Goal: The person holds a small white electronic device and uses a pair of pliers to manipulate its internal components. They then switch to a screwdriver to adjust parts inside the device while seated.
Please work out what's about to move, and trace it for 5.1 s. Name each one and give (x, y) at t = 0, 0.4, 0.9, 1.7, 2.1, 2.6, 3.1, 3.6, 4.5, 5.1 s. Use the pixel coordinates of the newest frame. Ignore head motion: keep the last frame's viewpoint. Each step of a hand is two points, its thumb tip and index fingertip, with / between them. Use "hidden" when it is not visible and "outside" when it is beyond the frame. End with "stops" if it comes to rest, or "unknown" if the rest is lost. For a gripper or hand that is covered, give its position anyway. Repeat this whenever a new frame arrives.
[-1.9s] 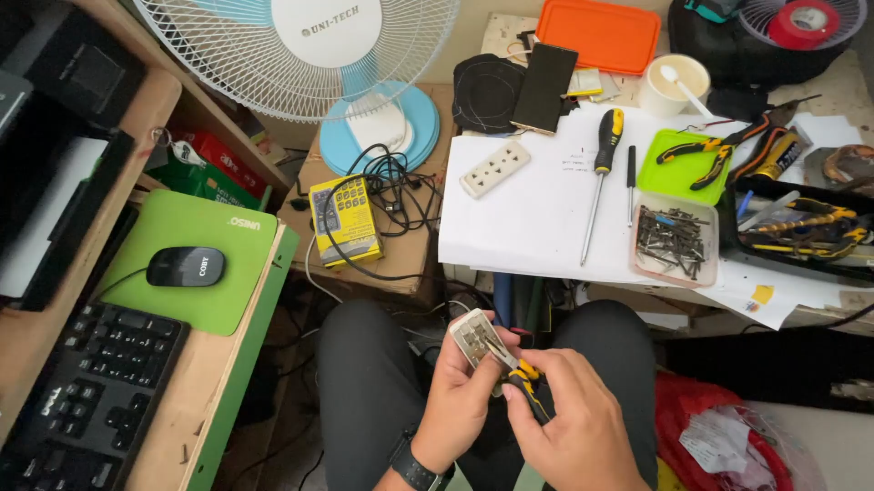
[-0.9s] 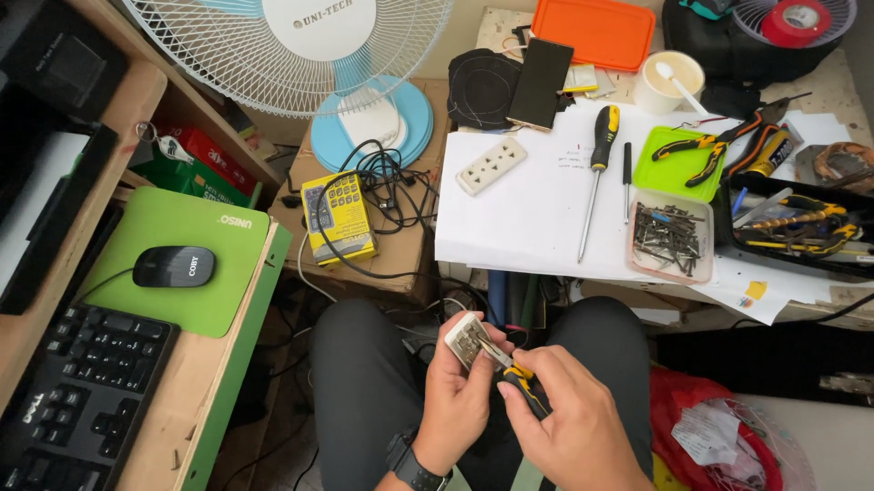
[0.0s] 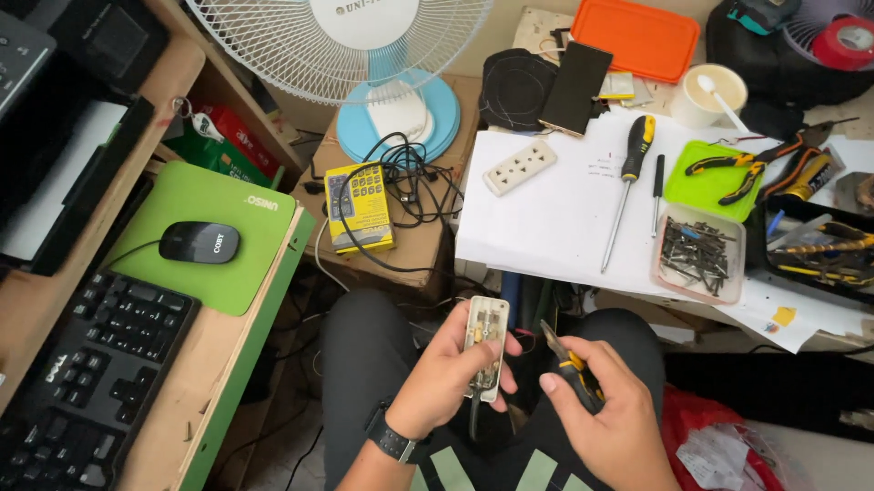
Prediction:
opened white power socket body: (485, 345) (494, 352) (485, 354) (392, 342) (412, 334) (440, 337) (387, 417) (379, 385) (372, 356) (433, 276)
yellow and black needle-nose pliers: (571, 368) (569, 362) (573, 294) (538, 223) stops
black plug with cord: hidden hidden hidden hidden hidden hidden hidden (281, 473) (301, 364) (354, 301)
left hand: (500, 340)/(504, 317) (510, 332)/(516, 338) (502, 334)/(507, 338) (413, 332)/(405, 322) (431, 327)/(424, 321) (442, 375)/(438, 331) outside (277, 467)/(313, 448) (383, 401)/(355, 393) (368, 318)/(365, 303)
right hand: (551, 378)/(558, 346) (551, 373)/(558, 340) (579, 311)/(572, 278) (512, 298)/(503, 288) (450, 388)/(442, 366) (452, 377)/(444, 366) (414, 443)/(397, 431) (373, 430)/(383, 403) (384, 397)/(383, 351) (436, 331)/(453, 269)

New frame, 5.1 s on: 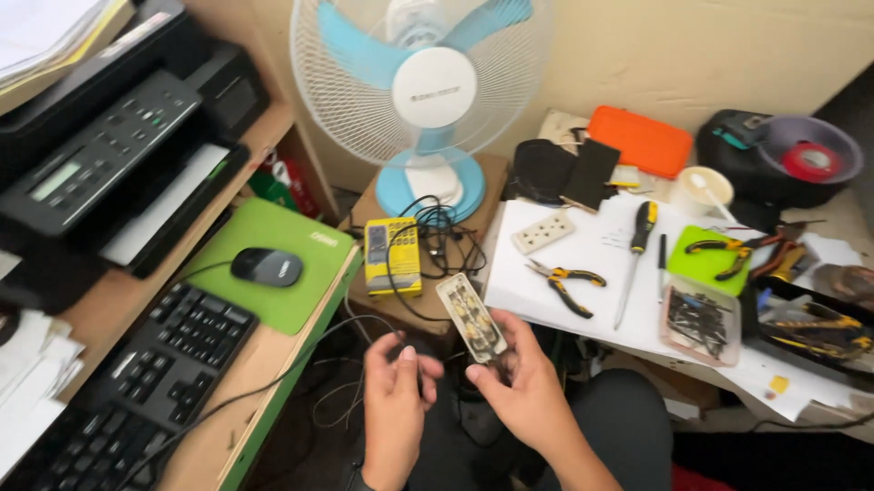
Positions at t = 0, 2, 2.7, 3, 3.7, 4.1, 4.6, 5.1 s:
opened white power socket body: (471, 318) (432, 313) (456, 357) (459, 372) (463, 378) (461, 382) (463, 388) (461, 394)
black plug with cord: (396, 334) (532, 416) (483, 381) (493, 374) (484, 385) (482, 394) (479, 402) (483, 403)
left hand: (408, 351)/(404, 338) (393, 297)/(444, 287) (441, 360)/(467, 327) (444, 383)/(460, 334) (451, 394)/(466, 346) (449, 400)/(468, 351) (454, 402)/(469, 356) (455, 413)/(474, 368)
right hand: (472, 368)/(489, 314) (539, 461)/(527, 426) (518, 379)/(501, 361) (512, 385)/(510, 368) (499, 399)/(498, 384) (495, 411)/(493, 399) (492, 424)/(490, 408) (484, 422)/(488, 394)

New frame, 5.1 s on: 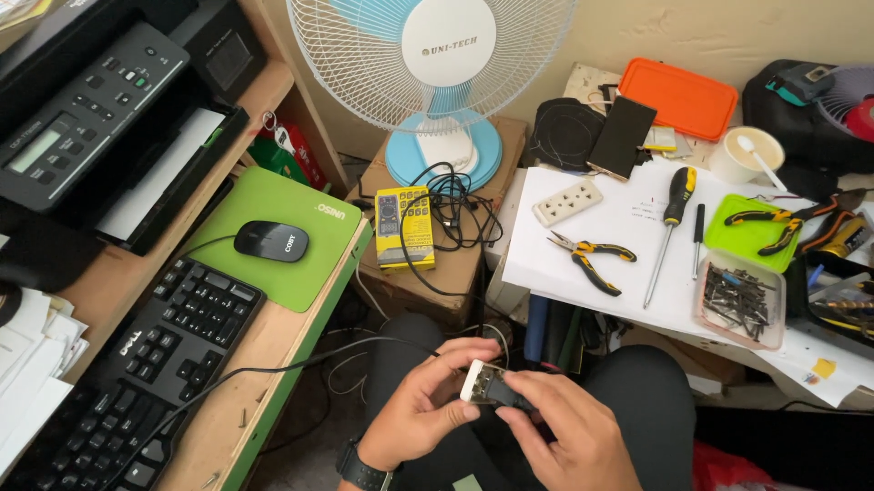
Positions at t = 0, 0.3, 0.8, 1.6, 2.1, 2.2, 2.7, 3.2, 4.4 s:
opened white power socket body: (479, 383) (481, 394) (480, 396) (470, 393) (473, 397) (473, 399) (475, 402) (474, 387) (480, 374)
black plug with cord: (503, 391) (503, 401) (500, 403) (518, 398) (504, 403) (495, 405) (497, 407) (530, 394) (519, 396)
left hand: (473, 404)/(493, 354) (483, 417)/(497, 365) (485, 421)/(500, 372) (468, 418)/(478, 374) (474, 421)/(485, 376) (480, 426)/(492, 377) (482, 432)/(493, 382) (465, 413)/(472, 364) (479, 397)/(473, 337)
right hand: (503, 411)/(508, 382) (508, 414)/(502, 389) (507, 413)/(496, 387) (524, 411)/(514, 388) (510, 414)/(499, 390) (503, 415)/(492, 392) (502, 419)/(494, 397) (516, 420)/(519, 362) (495, 403)/(496, 359)

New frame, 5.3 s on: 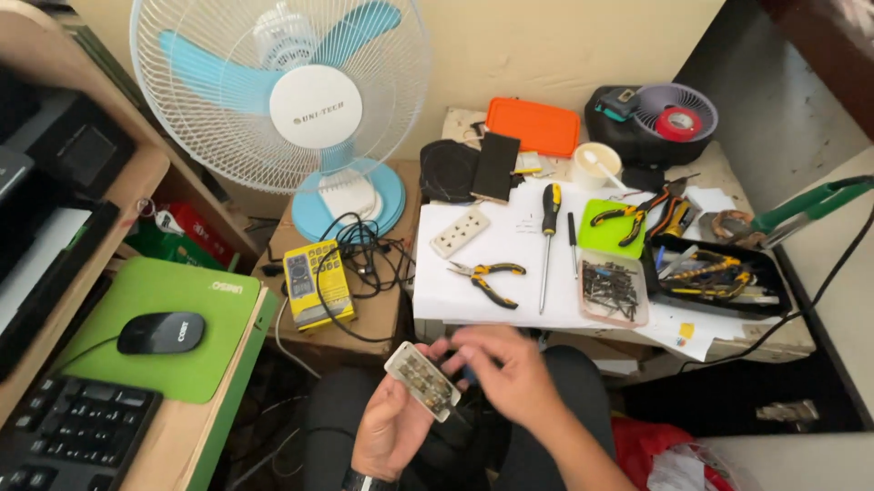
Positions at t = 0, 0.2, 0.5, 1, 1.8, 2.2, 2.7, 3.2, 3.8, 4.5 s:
opened white power socket body: (422, 381) (427, 376) (427, 378) (434, 382) (436, 390) (436, 390) (443, 393) (441, 391) stops
yellow and black needle-nose pliers: (486, 277) (478, 278) (482, 279) (466, 404) (471, 410) stops
left hand: (403, 384)/(429, 350) (403, 366)/(430, 341) (397, 358)/(434, 334) (395, 372)/(440, 349) (408, 388)/(445, 363) (412, 385)/(444, 360) (421, 389)/(453, 366) (416, 387)/(445, 364) (418, 389)/(444, 367) (412, 388)/(436, 364)
right hand: (466, 347)/(455, 338) (477, 298)/(484, 266) (483, 293)/(485, 262) (468, 420)/(465, 378) (472, 425)/(464, 389) (472, 426)/(462, 382) (473, 431)/(467, 380) stops

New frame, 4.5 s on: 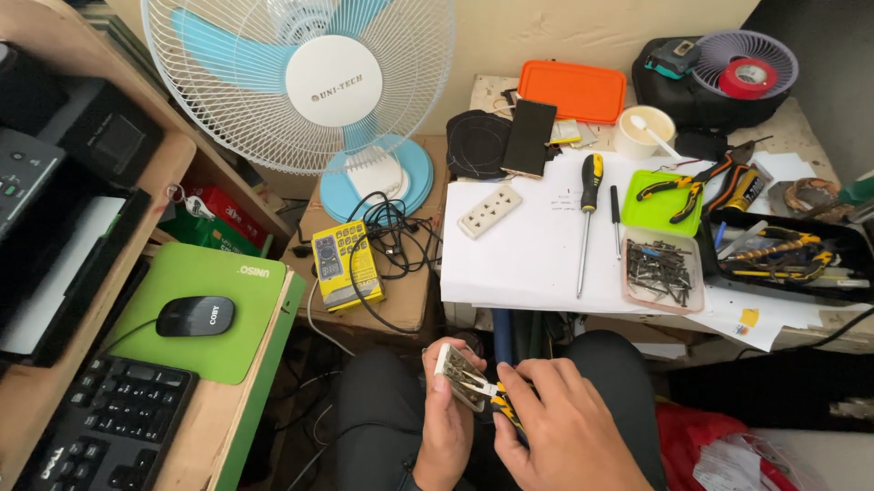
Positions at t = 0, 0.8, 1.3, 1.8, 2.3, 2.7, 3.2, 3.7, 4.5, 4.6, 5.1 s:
yellow and black needle-nose pliers: (501, 400) (498, 406) (496, 402) (498, 416) (498, 417) (496, 415) (491, 414) (491, 416) (507, 406) stops
left hand: (439, 375)/(464, 349) (445, 378)/(461, 356) (437, 375)/(459, 353) (417, 370)/(454, 353) (415, 372)/(450, 353) (422, 375)/(453, 354) (421, 375)/(449, 352) (421, 375)/(449, 353) (414, 363)/(461, 351) (417, 363)/(465, 351) (422, 365)/(468, 354)
right hand: (501, 417)/(501, 367) (497, 420)/(495, 374) (494, 420)/(494, 371) (496, 436)/(498, 388) (497, 438)/(499, 388) (495, 433)/(498, 387) (491, 434)/(496, 389) (493, 433)/(495, 392) (507, 421)/(509, 378) stops

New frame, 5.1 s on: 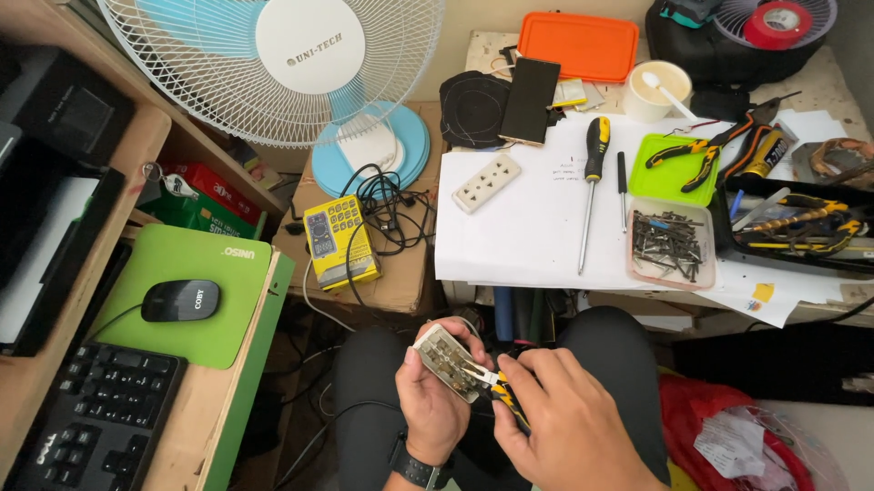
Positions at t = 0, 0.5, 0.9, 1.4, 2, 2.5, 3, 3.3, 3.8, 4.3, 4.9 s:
opened white power socket body: (449, 361) (451, 366) (450, 365) (447, 364) (445, 362) (446, 362) (448, 362) (445, 363) (444, 356) (432, 358) (435, 359)
left hand: (413, 348)/(462, 335) (418, 351)/(467, 343) (415, 352)/(464, 343) (413, 351)/(460, 341) (411, 352)/(456, 338) (415, 357)/(447, 335) (417, 356)/(448, 335) (415, 352)/(446, 338) (412, 349)/(445, 329) (394, 342)/(440, 326) (396, 343)/(445, 331)

